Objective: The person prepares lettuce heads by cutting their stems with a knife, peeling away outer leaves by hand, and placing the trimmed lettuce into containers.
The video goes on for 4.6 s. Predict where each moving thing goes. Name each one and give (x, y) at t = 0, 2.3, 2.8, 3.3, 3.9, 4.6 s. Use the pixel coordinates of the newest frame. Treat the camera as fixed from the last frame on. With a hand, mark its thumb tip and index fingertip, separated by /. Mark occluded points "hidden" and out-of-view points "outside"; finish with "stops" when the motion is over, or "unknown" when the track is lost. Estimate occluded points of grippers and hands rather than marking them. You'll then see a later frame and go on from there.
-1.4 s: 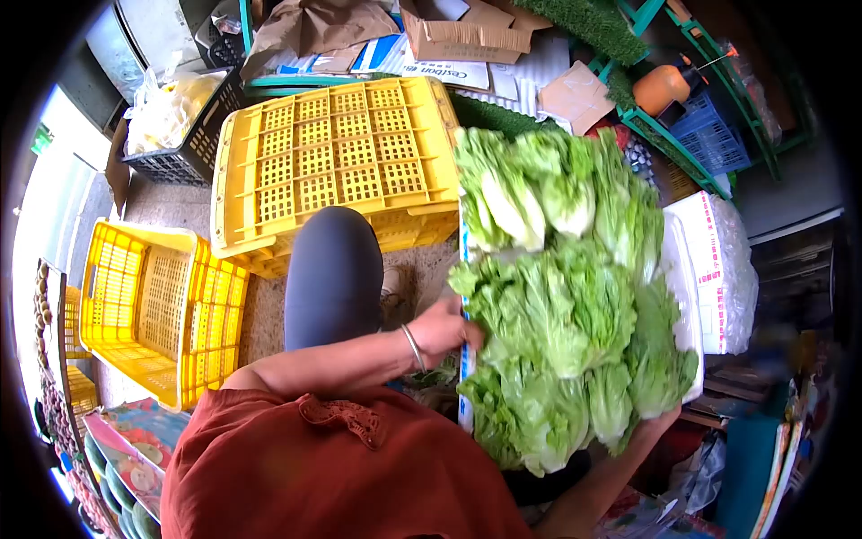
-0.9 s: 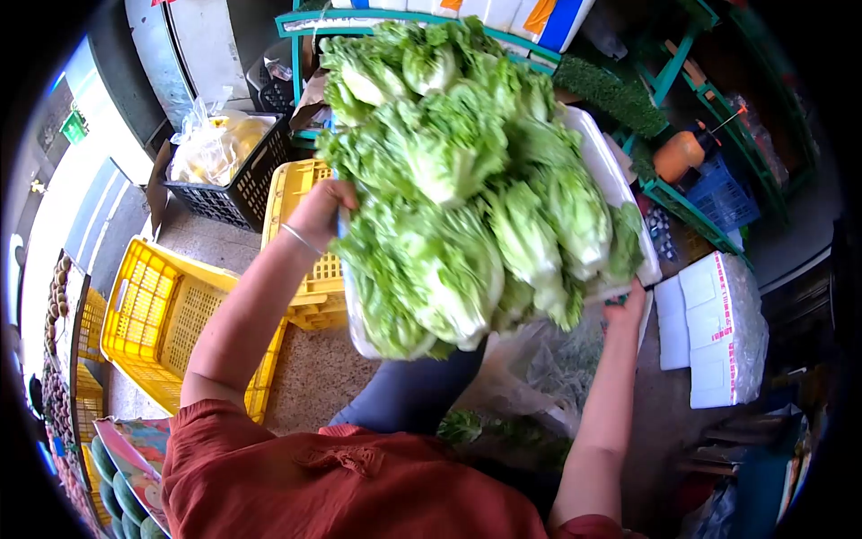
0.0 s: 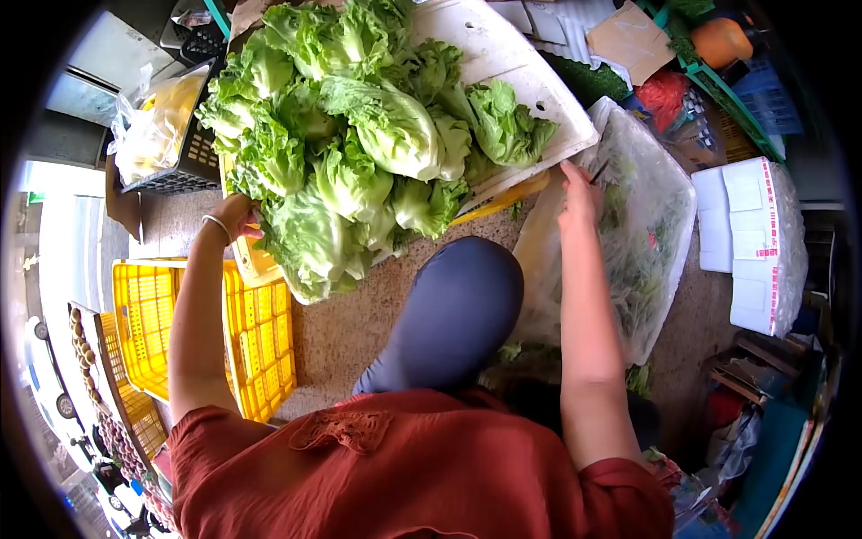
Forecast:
white foam lid tray loaded with lettuce: (397, 135) (441, 126) stops
white foam box of lettuce: (613, 236) hidden (642, 249) (642, 253) (656, 278) (656, 278)
clear plastic sheet: (620, 222) hidden (673, 181) (682, 173) stops
small green-handled knife: (597, 175) hidden hidden hidden (710, 352) (703, 374)
lettuce head: hidden (641, 302) (641, 302) (642, 300) (683, 329) (684, 348)

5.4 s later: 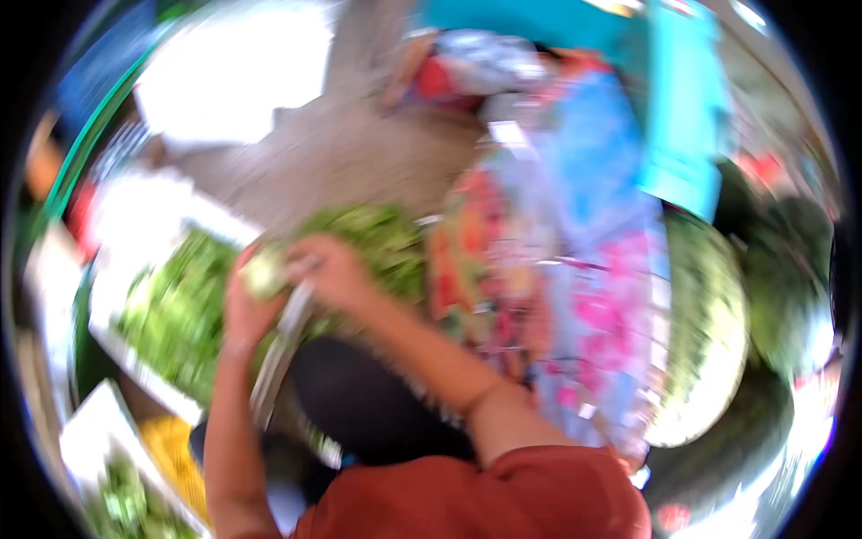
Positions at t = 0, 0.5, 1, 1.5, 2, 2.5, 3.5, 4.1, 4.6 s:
small green-handled knife: hidden hidden hidden (239, 302) (226, 297) (212, 291) (226, 298) (227, 286) (229, 275)
lettuce head: (264, 272) (229, 309) (222, 322) (225, 340) (202, 236) (150, 293) (180, 313) (171, 322) (155, 294)
left hand: (282, 288)/(260, 245) (245, 327)/(230, 284) (244, 339)/(221, 300) (229, 339)/(198, 300) (195, 328)/(188, 316) (153, 325)/(183, 269) (173, 314)/(187, 295) (160, 317)/(173, 302) (178, 312)/(189, 281)
right hand: (290, 274)/(292, 253) (251, 315)/(254, 296) (243, 324)/(254, 312) (219, 330)/(234, 330) (227, 285)/(242, 238) (194, 309)/(194, 273) (218, 318)/(229, 310) (282, 250)/(270, 257) (209, 305)/(204, 255)

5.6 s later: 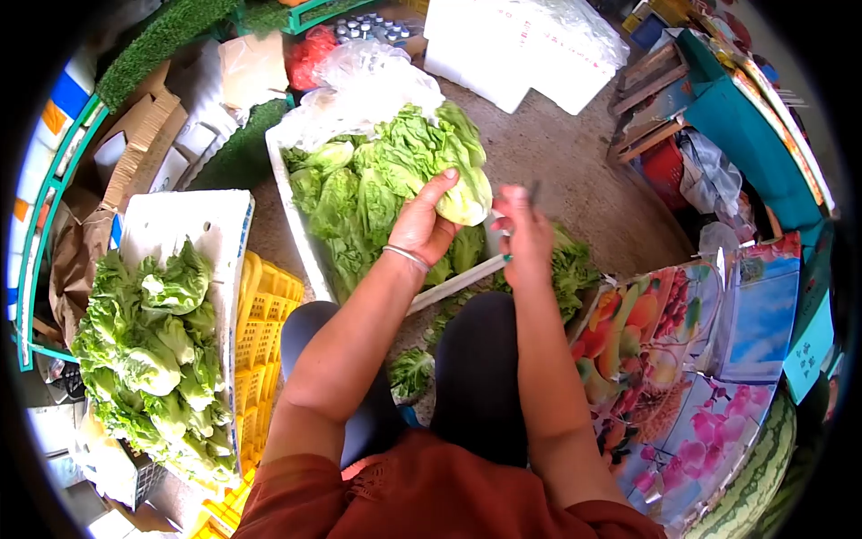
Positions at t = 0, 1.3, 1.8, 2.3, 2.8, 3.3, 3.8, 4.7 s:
small green-handled knife: (523, 216) hidden (497, 208) (518, 195) stops
lettuce head: (438, 164) (415, 174) (189, 190) (199, 252) (196, 235) stops
lettuce head: hidden hidden hidden hidden (416, 188) (423, 182) (479, 195) (486, 198)
left hand: (451, 170)/(459, 165) (431, 162)/(449, 170) (206, 180)/(197, 188) (198, 228)/(171, 234) (320, 166)/(288, 145) (417, 217)/(394, 198) (478, 209)/(490, 169) (473, 207)/(498, 170)
right hand: (508, 194)/(502, 198) (472, 202)/(477, 188) (474, 194)/(471, 190) (495, 192)/(492, 194) (429, 170)/(436, 175) (425, 167)/(439, 167) (518, 196)/(517, 181) (516, 207)/(516, 189)

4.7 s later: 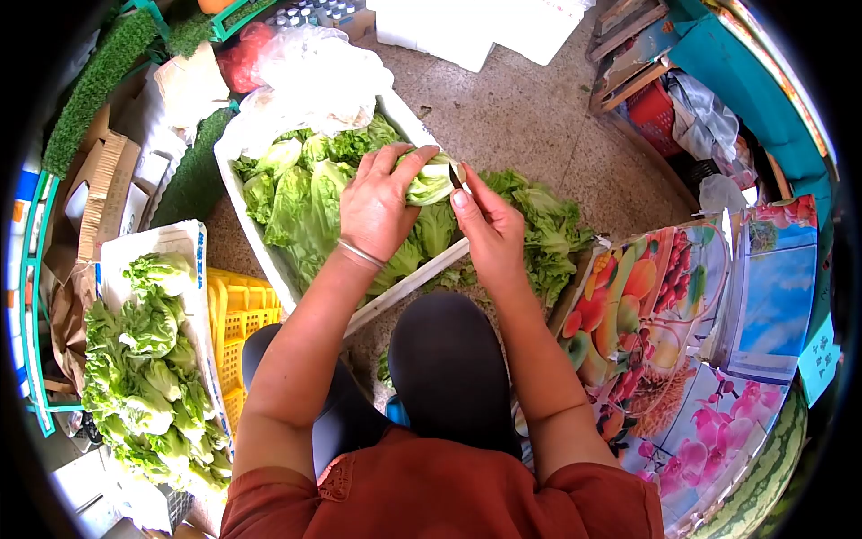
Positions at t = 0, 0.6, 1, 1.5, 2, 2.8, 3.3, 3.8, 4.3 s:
small green-handled knife: (457, 181) (470, 204) (489, 199) (512, 192) (488, 186) (478, 186) (489, 193) (498, 200) hidden
lettuce head: (426, 186) (437, 194) (414, 169) (441, 139) (391, 143) (395, 153) (367, 150) (419, 149) (298, 149)
left hand: (413, 198)/(433, 151) (463, 221)/(440, 172) (441, 194)/(416, 155) (418, 166)/(347, 111) (400, 163)/(417, 145) (408, 158)/(430, 155) (397, 144)/(401, 148) (423, 167)/(424, 157) (288, 150)/(297, 141)
right hand: (459, 193)/(463, 168) (472, 185)/(474, 179) (572, 180)/(581, 185) (499, 167)/(486, 166) (460, 178)/(457, 174) (455, 199)/(455, 196) (454, 194)/(458, 178) (463, 194)/(469, 187) (551, 209)/(540, 203)

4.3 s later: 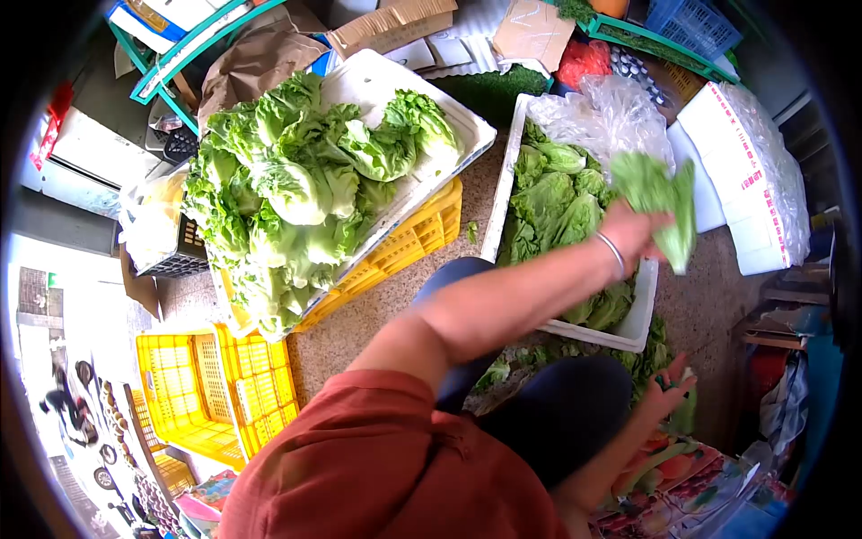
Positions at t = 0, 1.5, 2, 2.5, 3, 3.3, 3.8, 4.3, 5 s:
small green-handled knife: hidden hidden hidden (692, 257) (671, 248) (672, 250) (680, 273) (690, 284) (701, 297)
lettuce head: (656, 205) (403, 130) stops
large lettuce head: (582, 222) (578, 228) (580, 220) (643, 214) (641, 213) (641, 214) (644, 235) (646, 267) (650, 292)
left hand: (666, 206)/(660, 200) (395, 114)/(359, 75) (610, 183)/(596, 164) (660, 220)/(659, 177) (645, 240)/(660, 209) (646, 247)/(659, 215) (644, 262)/(661, 235) (641, 280)/(664, 253) (665, 276)/(674, 256)
right hand: (692, 372)/(688, 363) (588, 215)/(604, 216) (597, 221)/(606, 225) (675, 239)/(688, 228) (667, 253)/(689, 238) (666, 255)/(686, 239) (674, 268)/(684, 250) (721, 318)/(725, 312) (677, 286)/(691, 273)

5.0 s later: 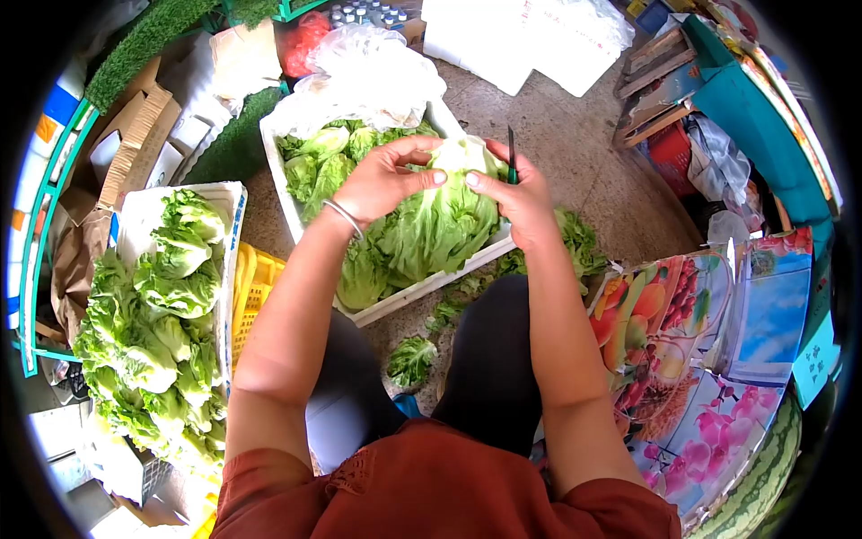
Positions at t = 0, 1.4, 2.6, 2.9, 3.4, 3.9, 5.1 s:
small green-handled knife: (512, 159) (519, 165) (490, 212) (485, 221) (485, 172) (476, 170) (503, 187)
large lettuce head: (451, 202) (164, 123) hidden hidden hidden hidden hidden
lettuce head: (413, 248) (413, 248) (402, 244) (442, 191) (437, 173) (433, 171) hidden
left hand: (446, 177)/(446, 149) (174, 130)/(183, 134) (383, 146)/(374, 138) (435, 158)/(413, 165) (432, 146)/(435, 155) (432, 144)/(433, 151) (152, 208)/(122, 200)
right hand: (469, 175)/(486, 146) (501, 145)/(493, 140) (424, 255)/(439, 225) (470, 182)/(455, 199) (490, 181)/(486, 169) (480, 180)/(478, 166) (488, 189)/(496, 183)

